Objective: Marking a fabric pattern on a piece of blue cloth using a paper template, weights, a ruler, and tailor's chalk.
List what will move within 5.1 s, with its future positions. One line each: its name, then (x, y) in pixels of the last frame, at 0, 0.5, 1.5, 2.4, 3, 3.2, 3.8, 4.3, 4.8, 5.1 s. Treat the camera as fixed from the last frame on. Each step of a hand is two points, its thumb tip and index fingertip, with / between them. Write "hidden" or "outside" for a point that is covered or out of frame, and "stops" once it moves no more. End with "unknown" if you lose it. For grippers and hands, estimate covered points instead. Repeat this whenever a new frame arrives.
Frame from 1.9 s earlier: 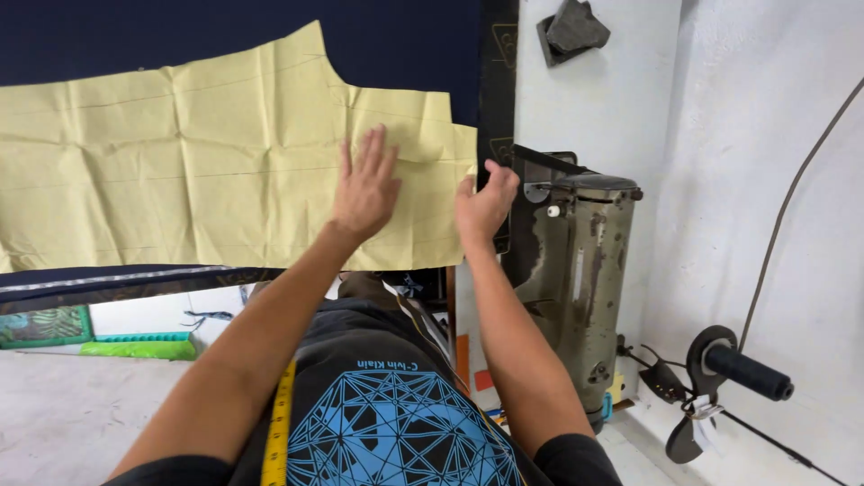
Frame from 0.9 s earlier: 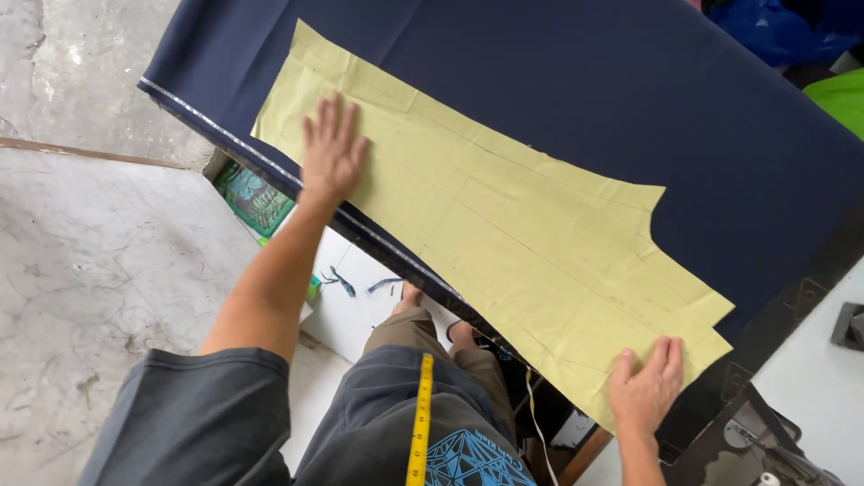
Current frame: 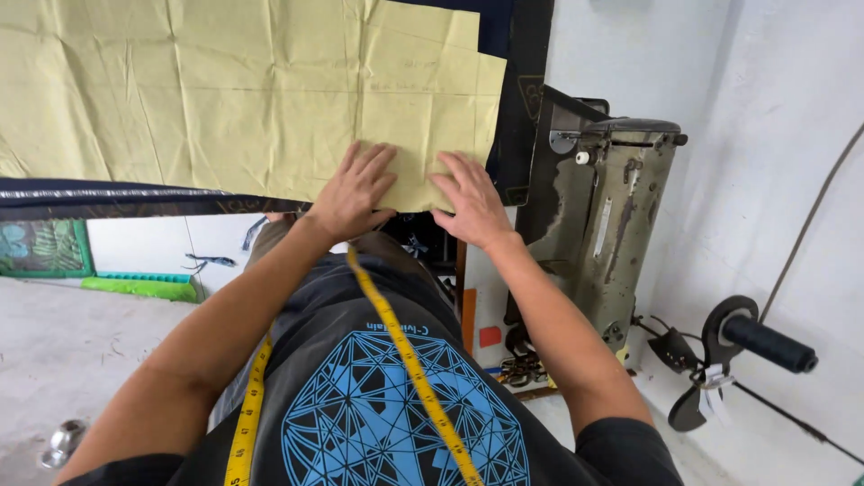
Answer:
yellow paper trouser pattern: (229, 101) (235, 114) (228, 92) (228, 92) (247, 92) (245, 85) (233, 74) (222, 73) (215, 73) (206, 83)
left hand: (395, 216)/(395, 176) (341, 189)/(334, 185) (423, 130)/(432, 101) (457, 99)/(457, 56) (487, 100)/(494, 64) (498, 112)/(499, 64) (495, 128)/(500, 69) (492, 130)/(497, 71) (492, 128)/(496, 69) (495, 127)/(492, 65)
right hand: (431, 210)/(432, 178) (443, 185)/(444, 182) (442, 196)/(450, 191) (474, 100)/(505, 77) (508, 118)/(509, 116) (507, 137)/(508, 133) (505, 190)/(507, 187) (507, 193)/(508, 188) (507, 194)/(507, 188) (485, 173)/(486, 160)

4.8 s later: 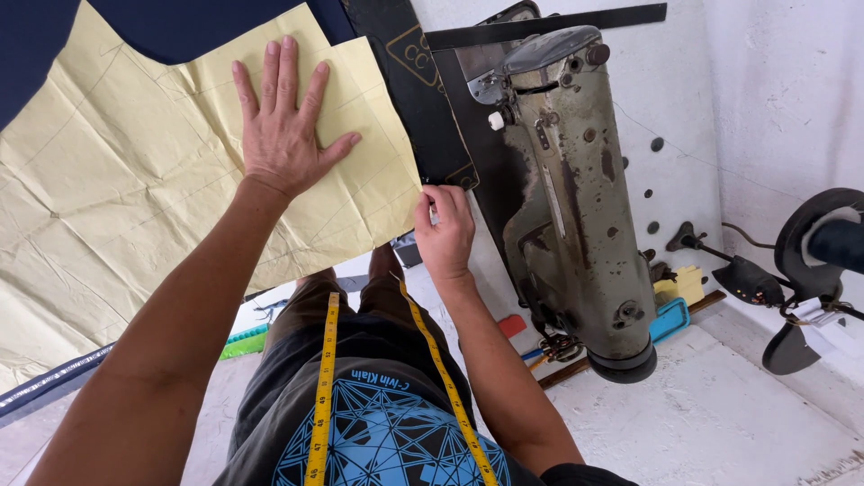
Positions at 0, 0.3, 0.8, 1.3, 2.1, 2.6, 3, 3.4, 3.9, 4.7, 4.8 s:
yellow paper trouser pattern: (115, 196) (119, 206) (119, 206) (148, 212) (149, 209) (134, 220) stops
square black weight: outside outside outside outside outside outside outside (346, 48) (272, 171) stops
irregular dark grey weight: outside outside outside outside outside outside outside (359, 22) (278, 153) stops
left hand: (362, 133)/(326, 60) (358, 135)/(323, 54) (232, 185)/(187, 136) (316, 252)/(306, 248) (291, 257)/(285, 258) (344, 119)/(317, 78) unknown
right hand: (427, 194)/(422, 189) (373, 196)/(366, 181) (330, 237)/(329, 192) (365, 243)/(352, 218) (366, 216)/(366, 203) (355, 215)/(342, 183) (354, 200)/(334, 172) (354, 216)/(339, 186) (355, 219)/(341, 188) (359, 200)/(341, 182) (360, 197)/(345, 180)

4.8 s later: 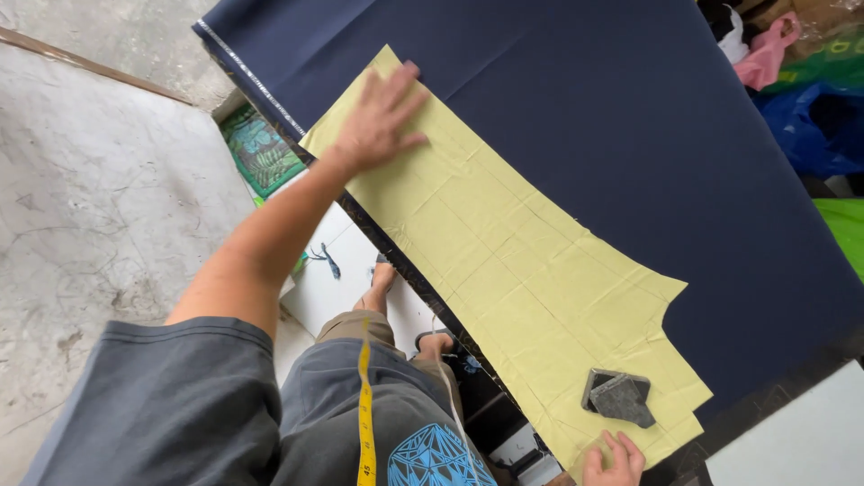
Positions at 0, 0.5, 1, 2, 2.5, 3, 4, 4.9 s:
yellow paper trouser pattern: (497, 263) (472, 239) (481, 239) (484, 239) (491, 248) (497, 257) (553, 316) (613, 356)
irregular dark grey weight: (624, 400) (619, 383) (581, 350) (399, 141) stops
left hand: (428, 140)/(428, 92) (387, 82)/(379, 60) (394, 75)/(383, 59) (352, 179)/(348, 141) unknown
right hand: (599, 450)/(606, 435) (605, 364)/(641, 387) (547, 336)/(599, 337) (483, 347)/(517, 331) (421, 298)/(464, 269) (557, 456)/(573, 443) outside outside

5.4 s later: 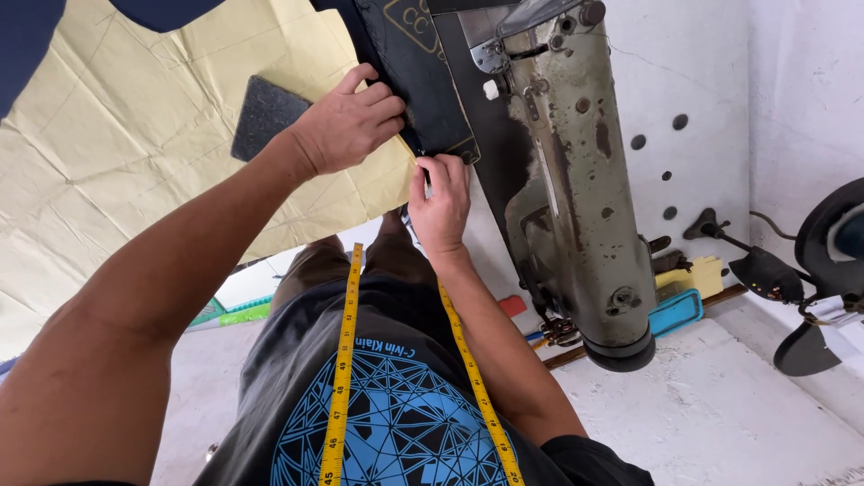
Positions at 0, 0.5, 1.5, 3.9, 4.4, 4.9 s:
yellow paper trouser pattern: (128, 155) (129, 149) (82, 179) stops
left hand: (391, 117)/(394, 122) (392, 115)/(390, 124) (257, 168)/(230, 135) unknown
right hand: (422, 166)/(419, 161) (422, 167)/(422, 160) (312, 124)/(296, 89) (307, 136)/(301, 93) (302, 143)/(308, 89) (443, 346)/(453, 335)

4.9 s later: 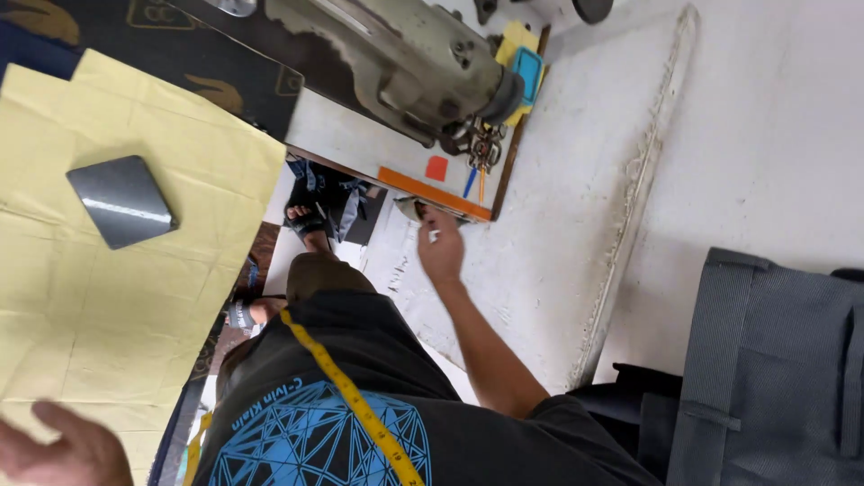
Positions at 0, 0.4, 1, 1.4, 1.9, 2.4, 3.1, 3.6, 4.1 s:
dark metal ruler: hidden hidden outside outside outside outside outside (104, 149) (118, 116)
red tailor's chalk: (436, 167) (448, 166) (420, 175) (398, 196) (388, 210) (367, 225) (337, 247) (274, 144) (187, 76)
left hand: (32, 404)/outside (152, 298)/(132, 279) (237, 206)/(230, 189) (162, 8)/outside outside outside outside (197, 168)/(160, 172) (189, 133)/(87, 93)
right hand: (426, 223)/(424, 208) (430, 166)/(449, 172) (412, 170)/(407, 166) (380, 191)/(376, 190) (375, 201)/(371, 201) (322, 247)/(319, 247) (332, 234)/(328, 233) (279, 153)/(278, 122) (194, 73)/(188, 78)

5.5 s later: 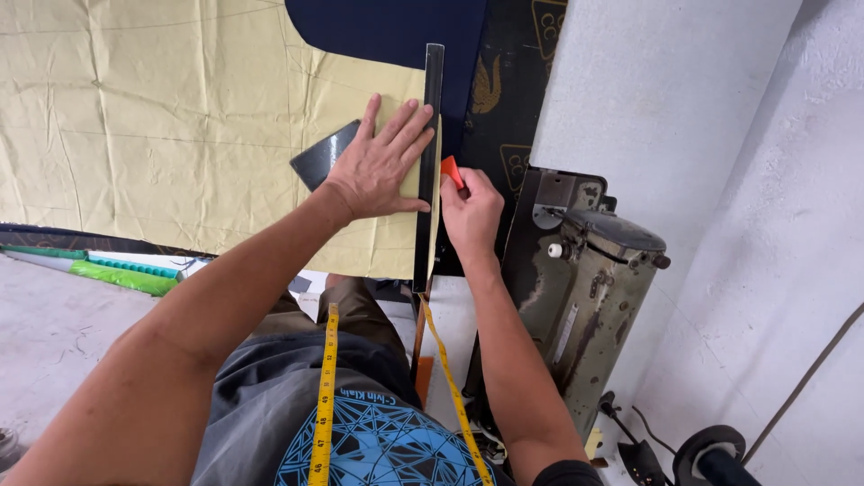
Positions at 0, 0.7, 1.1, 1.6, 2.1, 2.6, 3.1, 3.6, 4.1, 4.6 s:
dark metal ruler: (428, 169) (428, 163) (427, 166) (427, 166) (427, 172) (428, 174) (408, 230) (298, 84) (327, 65) (333, 59)
red tailor's chalk: (451, 171) (456, 68) (483, 138) (459, 117) (455, 200) (452, 243) (405, 306) (422, 133) (368, 20) (297, 15)
left hand: (431, 208)/(434, 130) (427, 208)/(432, 127) (427, 212)/(433, 126) (430, 218)/(436, 128) (430, 220)/(433, 128) (433, 222)/(434, 128) (411, 276)/(414, 204) (326, 102)/(255, 62) (378, 78)/(291, 46) (382, 60)/(288, 37)
right hand: (448, 177)/(448, 177) (454, 75)/(456, 70) (481, 143)/(486, 135) (456, 121)/(458, 134) (449, 207)/(449, 216) (445, 246)/(450, 259) (409, 303)/(409, 303) (418, 134)/(431, 137) (367, 19)/(364, 17) (298, 16)/(318, 22)

